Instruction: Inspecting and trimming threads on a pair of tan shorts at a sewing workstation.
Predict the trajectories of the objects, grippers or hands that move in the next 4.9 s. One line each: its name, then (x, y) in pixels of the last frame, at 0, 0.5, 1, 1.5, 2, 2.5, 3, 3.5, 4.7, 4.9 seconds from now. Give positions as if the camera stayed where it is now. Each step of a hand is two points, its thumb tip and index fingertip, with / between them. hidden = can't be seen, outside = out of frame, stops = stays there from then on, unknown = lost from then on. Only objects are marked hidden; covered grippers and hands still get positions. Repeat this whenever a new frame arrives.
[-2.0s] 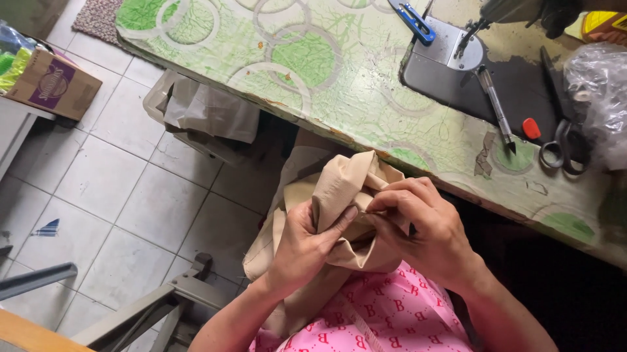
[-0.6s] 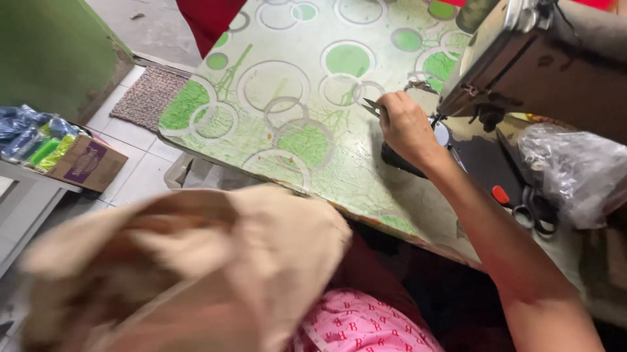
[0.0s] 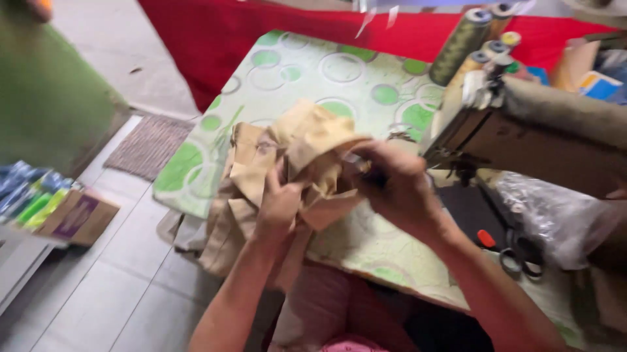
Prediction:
tan shorts: (279, 186) (290, 191) (293, 188) (293, 179) (302, 172) (304, 169) (304, 169) (304, 171) stops
blue thread snips: (366, 170) (327, 151) (370, 163) (366, 174) (364, 197) (363, 197) (365, 195) (363, 198) (365, 202) (365, 203)
left hand: (313, 177)/(291, 153) (335, 189)/(331, 185) (341, 188)/(331, 177) (337, 194)/(323, 179) (335, 192)/(326, 180) (337, 193)/(327, 184) (339, 193)/(324, 181) (341, 197)/(325, 185) (344, 201)/(326, 189) (346, 202)/(327, 191)
right hand: (347, 173)/(348, 155) (316, 162)/(321, 160) (350, 175)/(352, 166) (354, 180)/(353, 172) (353, 204)/(351, 198) (353, 206)/(353, 198) (357, 203)/(355, 199) (353, 206)/(351, 200) stops

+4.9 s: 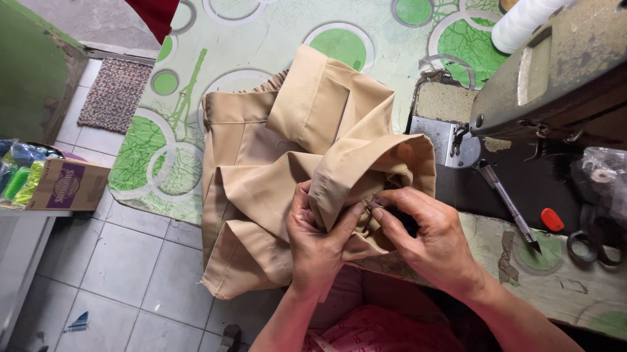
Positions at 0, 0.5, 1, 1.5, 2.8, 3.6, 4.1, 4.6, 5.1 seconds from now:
tan shorts: (302, 168) (301, 167) (300, 167) (296, 167) (287, 167) (287, 164) (287, 163) (290, 162) (293, 163)
blue thread snips: (392, 210) (408, 209) (408, 211) (389, 207) (385, 129) (373, 192) (371, 193) (378, 196) (401, 183)
left hand: (362, 205)/(334, 188) (361, 206)/(336, 187) (358, 204)/(336, 189) (352, 199)/(333, 182) (351, 194)/(340, 178) (345, 195)/(335, 181) (348, 198)/(340, 184) (347, 196)/(340, 184) (359, 193)/(349, 176)
right hand: (377, 212)/(374, 201) (378, 208)/(389, 196) (384, 205)/(387, 210) (366, 200)/(363, 189) (358, 137)/(370, 107) (363, 199)/(370, 197) (362, 196)/(371, 199) (367, 197)/(374, 203) (388, 182)/(387, 180)

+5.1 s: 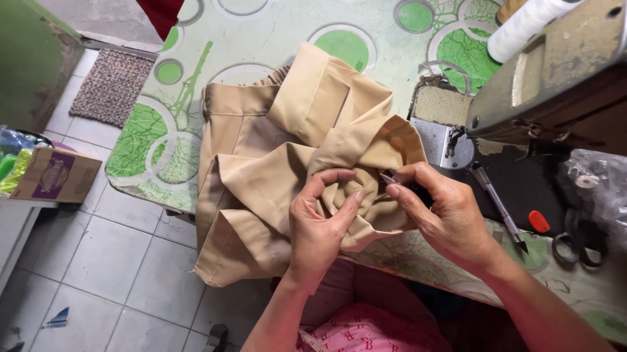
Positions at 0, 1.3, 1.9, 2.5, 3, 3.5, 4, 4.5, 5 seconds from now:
tan shorts: (299, 161) (303, 160) (303, 161) (304, 162) (304, 161) (326, 176) (324, 180) (332, 179) (333, 180)
blue thread snips: (404, 186) (401, 193) (395, 198) (398, 197) (404, 184) (507, 202) (453, 247) (434, 285) (433, 290)
left hand: (363, 194)/(354, 177) (359, 192)/(349, 173) (360, 193)/(349, 174) (360, 194)/(349, 176) (360, 193)/(350, 177) (446, 271)/(477, 248) (389, 280)/(408, 253) (351, 236)/(364, 237) (362, 255)/(373, 246)
right hand: (391, 185)/(389, 183) (385, 193)/(383, 190) (381, 194)/(379, 190) (383, 193)/(382, 188) (392, 182)/(390, 178) (473, 184)/(486, 160) (445, 254)/(426, 229) (429, 275)/(410, 260) (443, 283)/(413, 261)

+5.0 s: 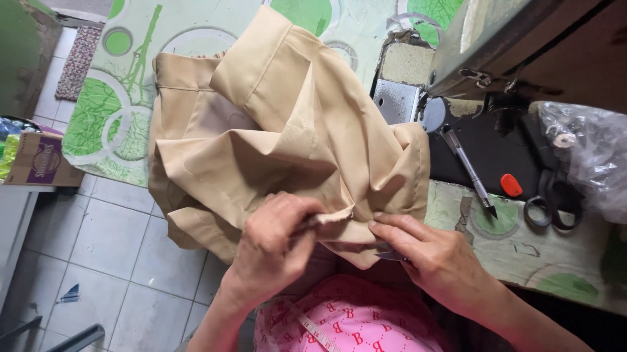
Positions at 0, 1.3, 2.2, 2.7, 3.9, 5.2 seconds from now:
tan shorts: (286, 147) (277, 153) (281, 145) (282, 145) (283, 151) (248, 138)
blue thread snips: (394, 255) (381, 190) (387, 194) (373, 213) (466, 231) (372, 154)
left hand: (313, 222)/(322, 212) (328, 205)/(331, 187) (340, 204)/(336, 194) (324, 207)/(334, 200) (415, 301)/(359, 207) (313, 183)/(301, 162)
right hand: (406, 248)/(373, 227) (366, 195)/(355, 182) (372, 190)/(361, 177) (358, 214)/(365, 205) (417, 234)/(422, 206) (356, 168)/(337, 129)

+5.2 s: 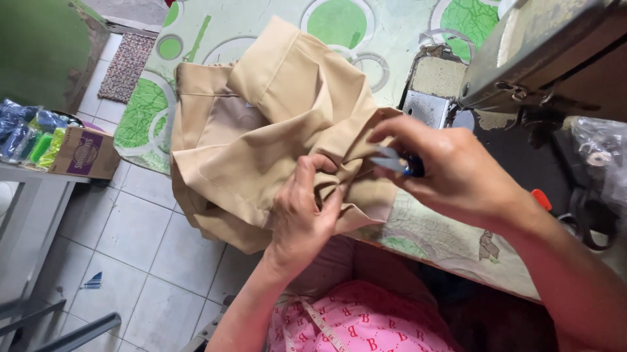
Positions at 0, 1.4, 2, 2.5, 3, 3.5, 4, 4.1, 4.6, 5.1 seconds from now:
blue thread snips: (400, 163) (392, 187) (380, 178) (382, 183) (393, 185) (374, 196) (405, 185) (398, 195) (372, 203) (386, 189)
left hand: (340, 188)/(330, 168) (336, 178)/(323, 166) (336, 175)/(322, 162) (341, 178)/(326, 166) (338, 177)/(325, 164) (342, 181)/(326, 168) stops
right hand: (383, 175)/(367, 138) (365, 173)/(364, 175) (364, 168)/(364, 163) (359, 179)/(359, 180) (363, 179)/(363, 176) (354, 182)/(353, 183) (381, 180)/(382, 185) (366, 185)/(373, 189) (352, 192)/(354, 188) (363, 189)/(369, 167)

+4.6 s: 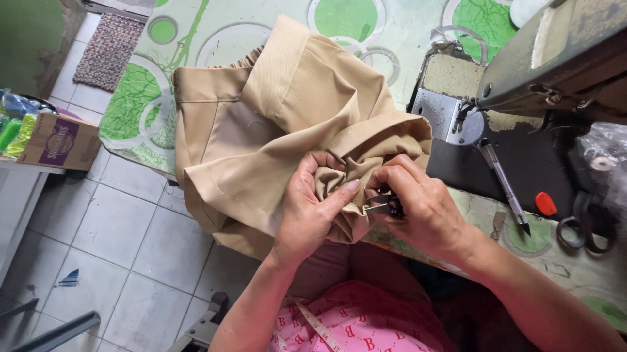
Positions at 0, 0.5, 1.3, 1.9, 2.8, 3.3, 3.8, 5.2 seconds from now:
tan shorts: (293, 138) (294, 139) (294, 137) (293, 137) (294, 137) (279, 149) (241, 141) (295, 165)
blue thread snips: (387, 204) (401, 190) (385, 193) (383, 191) (392, 202) (392, 204) hidden (423, 187)
left hand: (358, 183)/(340, 169) (355, 182)/(338, 164) (349, 179)/(334, 165) (355, 183)/(337, 166) (357, 184)/(338, 167) (345, 185)/(332, 169) (324, 174)/(323, 144) (305, 197)/(294, 190)
right hand: (366, 192)/(369, 188) (377, 189)/(384, 166) (372, 199)/(385, 197) (372, 196)/(385, 198) (377, 202)/(382, 206) (365, 199)/(363, 186) (326, 88)/(320, 77) (411, 196)/(419, 188)

